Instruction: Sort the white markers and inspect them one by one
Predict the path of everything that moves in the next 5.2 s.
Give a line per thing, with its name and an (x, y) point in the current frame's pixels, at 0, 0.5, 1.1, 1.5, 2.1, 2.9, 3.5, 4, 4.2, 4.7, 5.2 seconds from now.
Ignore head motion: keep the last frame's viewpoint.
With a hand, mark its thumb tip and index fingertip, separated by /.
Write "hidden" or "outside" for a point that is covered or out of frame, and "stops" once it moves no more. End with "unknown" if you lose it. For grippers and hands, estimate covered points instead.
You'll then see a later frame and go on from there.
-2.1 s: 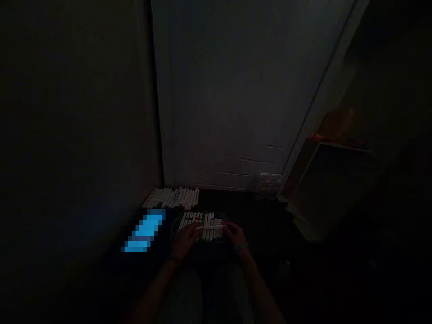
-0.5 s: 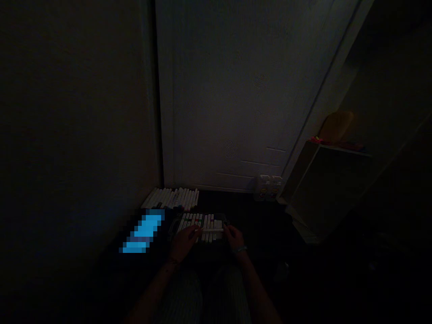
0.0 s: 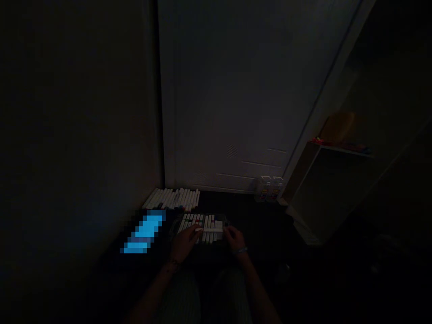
white marker: (210, 229) (210, 230) (209, 229) (212, 224) (215, 223) (218, 223) (218, 223) (218, 220) (219, 221) (219, 221) (225, 216)
left hand: (201, 231)/(202, 229) (201, 231)/(203, 229) (198, 226)/(201, 222) (211, 215)/(207, 206) (215, 218)/(212, 208) (220, 222)/(217, 209) (220, 220)/(219, 211) (219, 219)/(218, 213) (220, 220)/(219, 214) (219, 219)/(212, 209) (215, 217)/(216, 210)
right hand: (226, 230)/(223, 232) (226, 229)/(223, 233) (221, 234)/(220, 231) (220, 235)/(220, 232) (218, 238)/(221, 224) (218, 239)/(221, 224) (217, 239)/(221, 225) (218, 234)/(219, 229) (219, 234)/(220, 231) (224, 230)/(222, 225) (233, 225)/(231, 219)

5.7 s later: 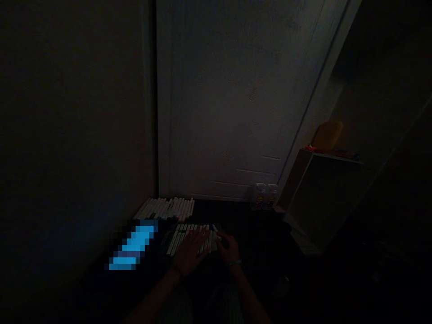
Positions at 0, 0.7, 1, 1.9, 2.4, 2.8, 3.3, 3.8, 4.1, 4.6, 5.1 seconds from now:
right hand: (219, 241)/(218, 234) (212, 250)/(212, 242) (212, 248)/(212, 243) (216, 245)/(214, 241) (216, 240)/(221, 232) (214, 244)/(222, 231) (213, 248)/(218, 231) (214, 245)/(215, 233) (216, 242)/(215, 232) stops

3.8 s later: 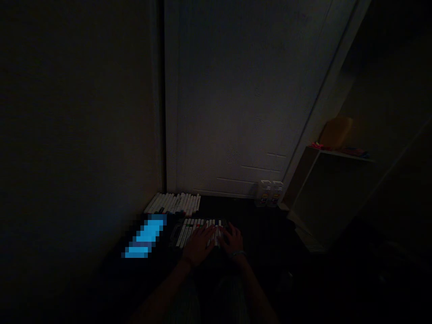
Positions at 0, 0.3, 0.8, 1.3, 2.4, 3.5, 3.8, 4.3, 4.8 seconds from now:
right hand: (220, 239)/(221, 227) (222, 236)/(222, 227) (222, 236)/(222, 227) (223, 235)/(222, 227) (223, 235)/(222, 227) (221, 236)/(219, 232) (227, 232)/(223, 231) (238, 231)/(231, 231) (236, 230)/(231, 231)

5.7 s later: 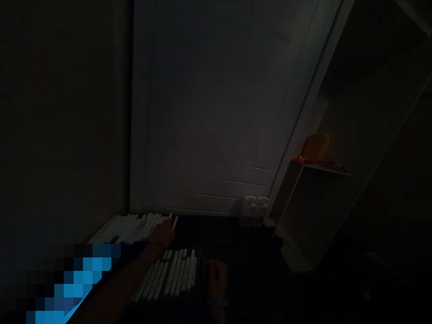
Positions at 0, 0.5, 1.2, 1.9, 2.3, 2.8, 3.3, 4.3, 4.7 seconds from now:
white marker: (174, 225) (181, 221) (180, 285) (179, 283) (183, 280) (182, 281) (184, 264) (195, 268) (196, 264)
left hand: (172, 233)/(174, 224) (176, 228)/(182, 224) (163, 292)/(168, 289) (173, 283)/(178, 272) (174, 283)/(176, 276) (172, 280)/(176, 273) (173, 281)/(180, 271) (178, 300)/(181, 268) (179, 301)/(182, 270)
right hand: (213, 263)/(208, 264) (213, 263)/(207, 265) (200, 273)/(201, 259) (204, 270)/(200, 269) (202, 272)/(200, 269) (201, 272)/(199, 269) unknown

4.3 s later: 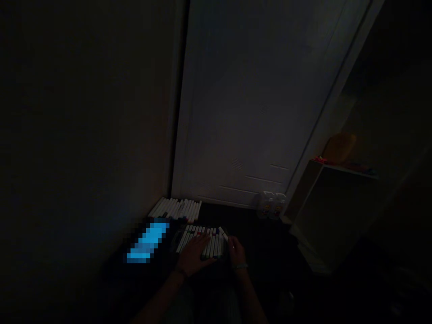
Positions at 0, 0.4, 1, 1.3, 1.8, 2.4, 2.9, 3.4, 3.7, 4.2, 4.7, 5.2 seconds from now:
white marker: (225, 237) (226, 234) (219, 249) (215, 246) (212, 234) (214, 234) (214, 242) stops
left hand: (212, 260)/(212, 239) (212, 261)/(213, 241) (211, 252)/(214, 244) (209, 249)/(211, 246) (200, 240)/(202, 235) (203, 242)/(206, 237) (207, 245)/(210, 240) (204, 242)/(206, 238) stops
right hand: (230, 240)/(226, 239) (231, 240)/(227, 238) (220, 249)/(218, 248) (227, 242)/(223, 241) (214, 257)/(215, 241) (219, 251)/(220, 240) (227, 242)/(223, 241) stops

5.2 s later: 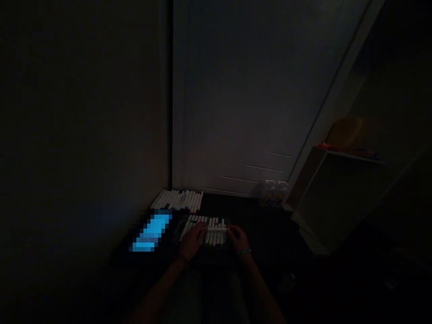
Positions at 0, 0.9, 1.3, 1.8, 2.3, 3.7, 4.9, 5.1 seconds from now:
white marker: (217, 229) (215, 229) (217, 228) (224, 224) (226, 222) (215, 224) (224, 220) (225, 220)
left hand: (205, 229)/(208, 226) (206, 230)/(208, 226) (207, 231)/(210, 228) (203, 228)/(207, 223) (213, 237)/(215, 224) (203, 226)/(204, 220) (199, 225)/(203, 219) (188, 224)/(190, 217)
right hand: (230, 230)/(228, 228) (231, 230)/(229, 227) (230, 230)/(228, 227) (235, 227)/(233, 225) (238, 226)/(235, 224) (228, 227)/(226, 228) (237, 224)/(234, 222) (238, 224)/(236, 222)

